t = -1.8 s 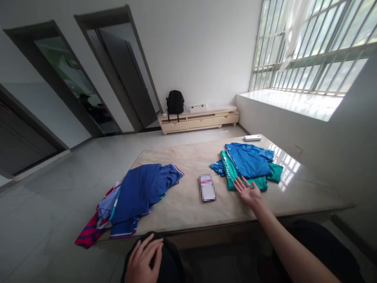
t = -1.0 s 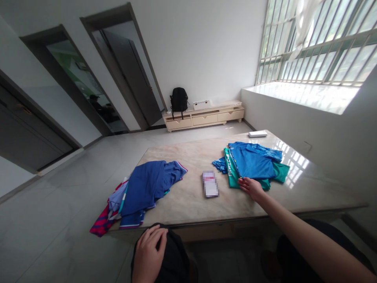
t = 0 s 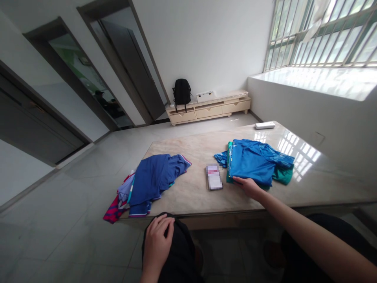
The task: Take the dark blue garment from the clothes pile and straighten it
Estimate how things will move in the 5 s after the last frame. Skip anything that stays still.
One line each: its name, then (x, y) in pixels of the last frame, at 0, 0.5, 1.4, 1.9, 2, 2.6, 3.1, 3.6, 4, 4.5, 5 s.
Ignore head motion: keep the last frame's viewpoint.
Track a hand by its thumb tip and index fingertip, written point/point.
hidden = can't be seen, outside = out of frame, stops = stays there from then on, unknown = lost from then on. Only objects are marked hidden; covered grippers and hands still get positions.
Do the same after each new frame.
dark blue garment with striped trim: (154, 178) (154, 178) (154, 178) (154, 178) (154, 178) (158, 178) (212, 232) (217, 236) (217, 233) (212, 226) (213, 223)
stack of folded blue and green clothes: (256, 163) (256, 162) (268, 156) stops
left hand: (171, 222)/(175, 221) (171, 222)/(174, 221) (170, 224)/(173, 221) (160, 193)/(155, 185) (160, 194)/(156, 185) (165, 186)/(167, 182) outside outside (213, 229)/(214, 230) (190, 215)/(190, 209) (194, 212)/(193, 211)
right hand: (233, 174)/(231, 175) (235, 177)/(233, 169) (248, 180)/(245, 176) (249, 176)/(246, 166) (249, 177)/(247, 166) (229, 179)/(221, 186) (226, 248)/(219, 246) (228, 240)/(227, 243) (228, 235)/(226, 237) (223, 218)/(226, 220) (222, 191)/(217, 179)

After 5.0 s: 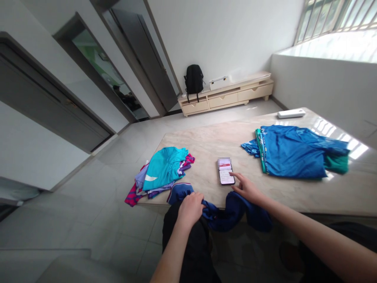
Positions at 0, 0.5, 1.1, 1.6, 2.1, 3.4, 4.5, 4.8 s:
dark blue garment with striped trim: (223, 217) (223, 216) (224, 216) (224, 216) (224, 216) (232, 248) (244, 252) (244, 254)
left hand: (204, 205)/(202, 204) (207, 206)/(205, 204) (208, 206)/(205, 204) (208, 206)/(206, 204) (208, 207)/(206, 204) (248, 270)/(239, 259) (233, 243)/(227, 230) (234, 256)/(231, 239)
right hand: (233, 186)/(228, 173) (234, 186)/(229, 171) (234, 186)/(229, 171) (235, 185)/(229, 173) (235, 185)/(230, 171) (242, 266)/(223, 240) (240, 234)/(237, 235) (240, 233)/(225, 223)

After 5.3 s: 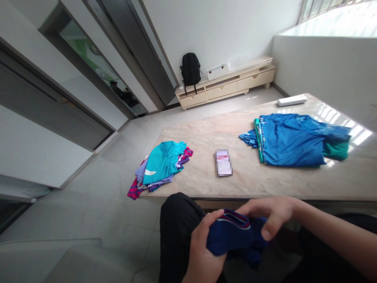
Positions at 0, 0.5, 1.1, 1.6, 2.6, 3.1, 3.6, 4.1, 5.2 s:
dark blue garment with striped trim: (237, 236) (235, 231) (245, 227) (239, 226) (241, 233) (250, 240) (242, 230) (245, 235) (237, 219)
left hand: (223, 240)/(219, 215) (238, 236)/(235, 216) (223, 238)/(226, 229) (216, 221)/(216, 223) (218, 227)/(231, 229) (240, 216)/(240, 240) (242, 216)/(227, 194) (236, 227)/(216, 189) (222, 200)/(222, 196)
right hand: (268, 245)/(231, 229) (237, 221)/(230, 221) (258, 202)/(252, 203) (249, 201)/(245, 204) (252, 206)/(249, 212) (252, 219)/(253, 227) (237, 212)/(234, 210) (239, 220)/(228, 209) (236, 195)/(234, 190)

